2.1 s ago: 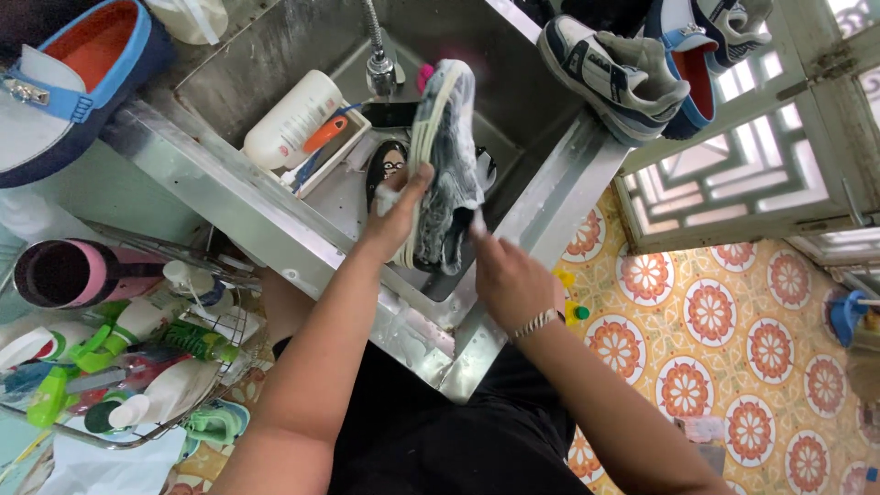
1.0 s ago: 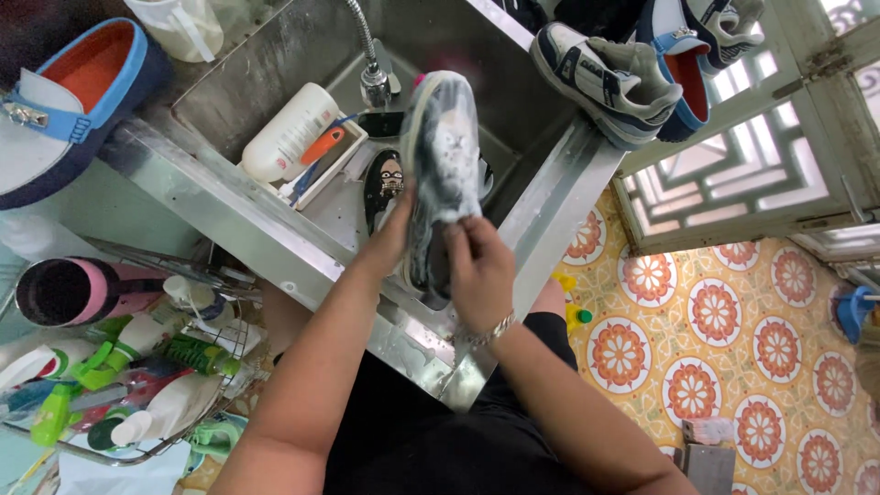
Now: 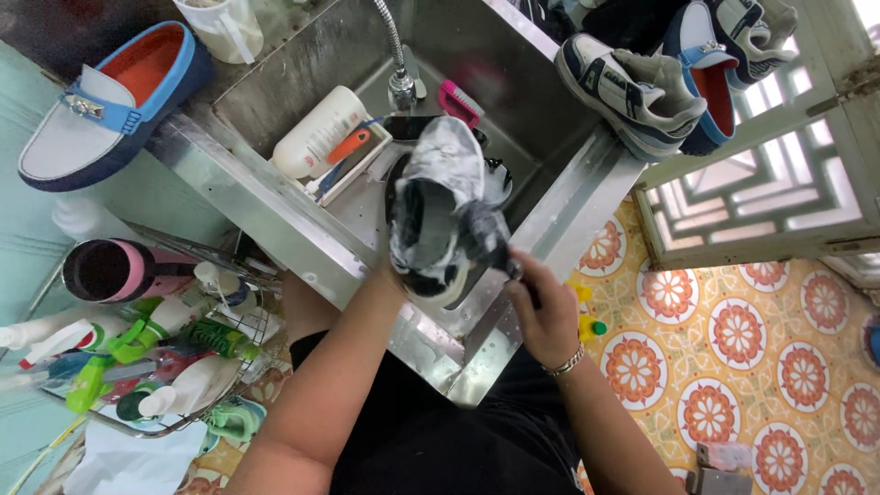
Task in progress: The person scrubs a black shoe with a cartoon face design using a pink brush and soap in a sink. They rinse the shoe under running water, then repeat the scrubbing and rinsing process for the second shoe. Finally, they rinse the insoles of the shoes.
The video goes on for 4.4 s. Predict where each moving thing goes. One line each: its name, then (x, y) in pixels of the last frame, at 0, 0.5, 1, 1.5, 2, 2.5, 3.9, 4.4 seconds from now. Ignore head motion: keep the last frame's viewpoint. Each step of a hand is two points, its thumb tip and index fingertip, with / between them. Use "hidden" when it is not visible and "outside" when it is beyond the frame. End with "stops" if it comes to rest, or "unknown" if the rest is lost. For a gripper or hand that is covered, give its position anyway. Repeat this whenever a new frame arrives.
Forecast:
black slip-on shoe with cartoon face: (437, 206) (431, 212) (422, 213) (421, 208) (428, 218) (455, 219) (462, 227) (454, 216)
black long-handled scrub brush: (495, 245) (499, 241) (465, 241) (467, 248) (502, 240) (485, 217) (514, 235) (485, 268)
left hand: (406, 193)/(464, 200) (409, 207)/(453, 201) (388, 207)/(430, 195) (382, 199)/(422, 190) (396, 207)/(427, 201) (431, 205)/(465, 201) (431, 210)/(467, 217) (414, 228)/(445, 237)
right hand: (518, 279)/(522, 246) (508, 275)/(513, 251) (482, 268)/(485, 251) (486, 271)/(484, 252) (507, 262)/(511, 244) (495, 256)/(501, 236) (526, 267)/(528, 254) (519, 283)/(520, 267)

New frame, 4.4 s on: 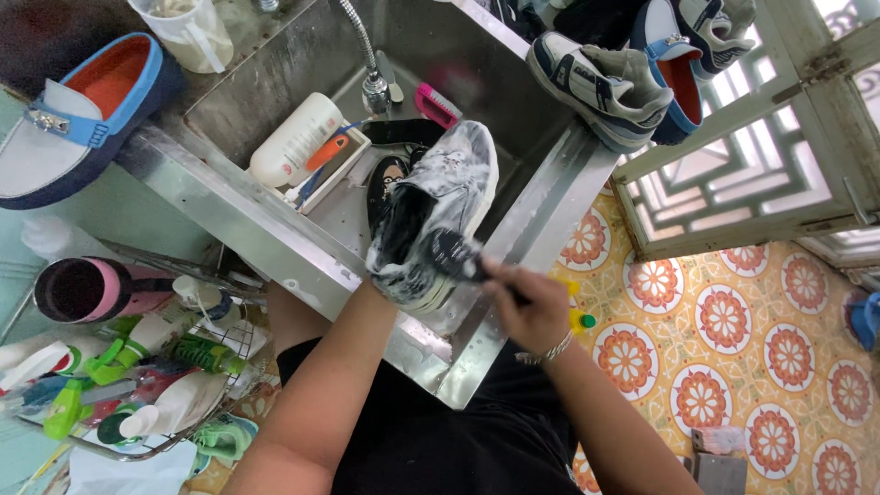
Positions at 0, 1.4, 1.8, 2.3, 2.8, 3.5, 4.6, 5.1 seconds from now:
black slip-on shoe with cartoon face: (435, 213) (443, 218) (436, 219) (468, 247) (470, 241) (470, 242) (483, 237) (475, 236)
black long-handled scrub brush: (463, 261) (462, 266) (475, 243) (556, 176) (494, 209) (475, 226) (479, 261) (531, 209)
left hand: (395, 227)/(426, 235) (397, 238)/(430, 248) (421, 220)/(459, 231) (446, 217)/(487, 229) (443, 212)/(484, 230) (457, 232)/(480, 239) (465, 231)/(478, 215) (453, 227)/(464, 211)
right hand: (498, 275)/(498, 258) (502, 284)/(498, 265) (520, 267)/(521, 256) (572, 213)/(577, 192) (530, 230)/(531, 210) (513, 241)/(515, 220) (520, 289)/(517, 270) (547, 237)/(551, 221)

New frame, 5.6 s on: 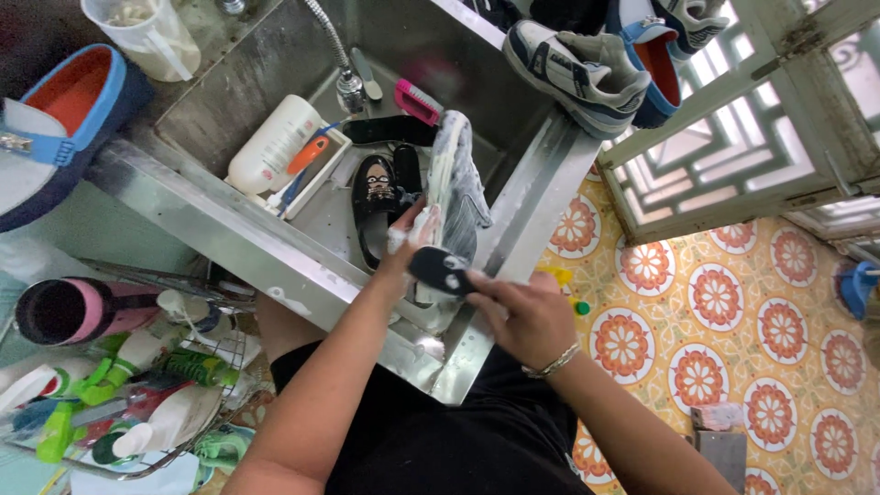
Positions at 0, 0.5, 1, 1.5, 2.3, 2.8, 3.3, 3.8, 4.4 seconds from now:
black slip-on shoe with cartoon face: (451, 203) (415, 192) (427, 193) (419, 208) (440, 218) (442, 225) (461, 242) (467, 250) (464, 253)
black long-handled scrub brush: (450, 275) (467, 233) (449, 240) (454, 271) (494, 224) (521, 203) (518, 225) (571, 159) (506, 210)
left hand: (435, 212)/(439, 195) (403, 200)/(408, 190) (407, 198)/(431, 197) (394, 201)/(420, 191) (411, 209)/(438, 207) (428, 213)/(459, 215) (437, 229)/(470, 231) (438, 237)/(466, 240) (444, 238)/(468, 241)
right hand: (475, 299)/(472, 278) (483, 267)/(487, 250) (474, 263)/(478, 244) (474, 296)/(472, 277) (504, 260)/(507, 252) (542, 234)/(549, 217) (545, 249)/(551, 225) (576, 199)/(580, 177) (536, 236)/(538, 214)

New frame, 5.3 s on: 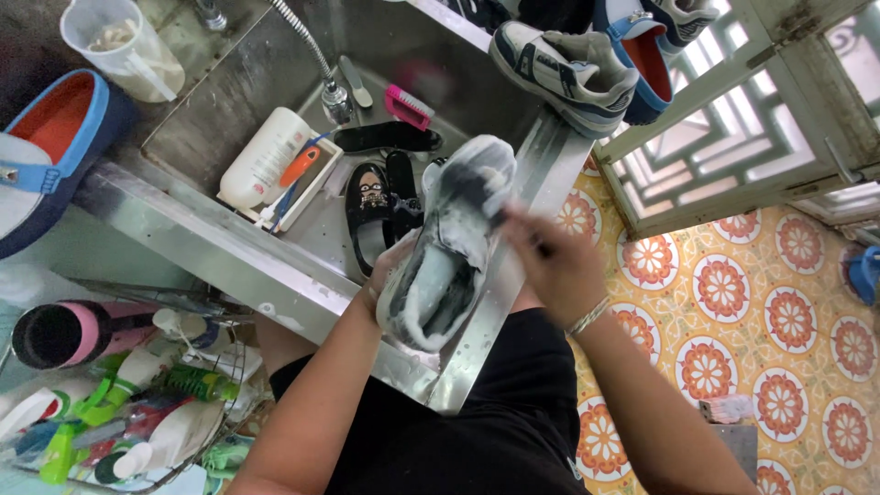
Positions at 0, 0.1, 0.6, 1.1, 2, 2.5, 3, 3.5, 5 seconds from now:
black slip-on shoe with cartoon face: (447, 245) (439, 233) (427, 208) (436, 210) (429, 210) (443, 215) (446, 215) (418, 199) (435, 211)
black long-handled scrub brush: (484, 197) (469, 219) (495, 255) (471, 229) (473, 244) (488, 236) (482, 235) (466, 243) (461, 305)
left hand: (420, 232)/(454, 231) (414, 227)/(448, 225) (403, 208)/(429, 201) (411, 219)/(433, 205) (396, 209)/(426, 196) (419, 223)/(433, 212) (415, 224)/(441, 206) (391, 209)/(413, 192) (410, 222)/(422, 199)
right hand: (509, 231)/(516, 208) (502, 245)/(507, 221) (520, 289)/(519, 254) (464, 239)/(475, 228) (476, 265)/(481, 262) (487, 243)/(491, 238) (479, 240)/(486, 236) (485, 278)/(468, 252) (483, 325)/(469, 317)

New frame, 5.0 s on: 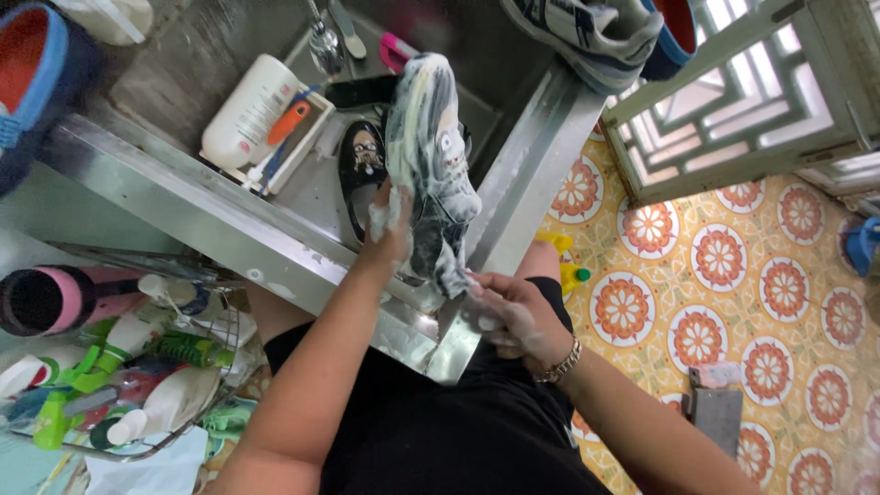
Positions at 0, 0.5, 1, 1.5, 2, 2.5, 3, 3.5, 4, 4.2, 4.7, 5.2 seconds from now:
black slip-on shoe with cartoon face: (430, 176) (317, 149) (405, 199) (398, 186) (390, 168) (390, 178) (397, 174) (396, 157) (395, 120) (393, 108) (404, 91) (408, 130)
black long-handled scrub brush: (455, 275) (442, 181) hidden hidden hidden hidden hidden hidden hidden hidden hidden hidden
flexible chrome faucet sprayer: (325, 45) (325, 45) (325, 45) (325, 45) (325, 45) (336, 49) (356, 37) (364, 34) stops
left hand: (404, 186)/(418, 162) (290, 174)/(332, 148) (363, 197)/(383, 184) (261, 1)/outside (276, 15)/(321, 20) (332, 51)/(330, 29) (352, 35)/(350, 7) (365, 38)/(351, 7) (367, 41)/(360, 18) (368, 37)/(362, 12) stops
right hand: (477, 296)/(463, 288) (474, 224)/(462, 198) (420, 146)/(400, 143) (408, 130)/(395, 132) (404, 117)/(390, 116) (397, 131)/(384, 129) (407, 134)/(398, 129) (415, 120)/(405, 110) (405, 72)/(399, 70) (405, 58)/(397, 57) (417, 44)/(413, 51) (414, 79)/(400, 89)

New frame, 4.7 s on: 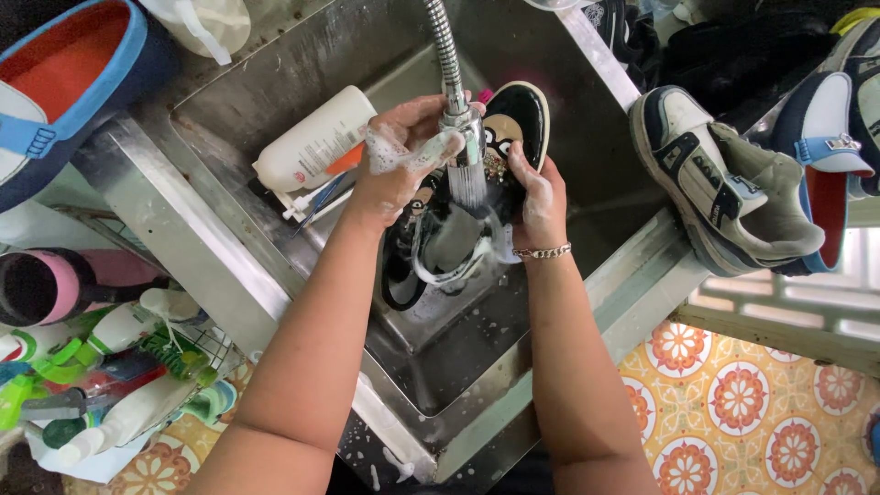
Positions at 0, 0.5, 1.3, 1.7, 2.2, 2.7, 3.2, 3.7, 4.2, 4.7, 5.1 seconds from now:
black slip-on shoe with cartoon face: (484, 186) (474, 233) (480, 214) (504, 196) (510, 188) (492, 191) (475, 178) (445, 168) (469, 148) (490, 144) (477, 158)
flexible chrome faucet sprayer: (461, 131) (461, 129) (459, 137) (451, 140) (446, 139) (439, 143) (428, 128) (428, 128) (436, 131) (441, 144) (441, 143)
left hand: (461, 137)/(465, 99) (462, 137)/(465, 96) (459, 140)/(461, 98) (453, 140)/(457, 100) (451, 137)/(455, 102) (413, 102)/(449, 105) (463, 201)/(430, 193) (423, 166)/(427, 151) (424, 140)/(444, 105) (433, 121)/(446, 109) (434, 121)/(446, 107)
right hand: (516, 143)/(509, 144) (500, 182)/(480, 182) (537, 159)/(501, 159) (577, 153)/(533, 134) (591, 155)/(550, 133) (543, 149)/(519, 157) (524, 146)/(517, 164) (438, 203)/(458, 169) (452, 188)/(478, 149) (480, 180)/(479, 152) (487, 175)/(472, 167)

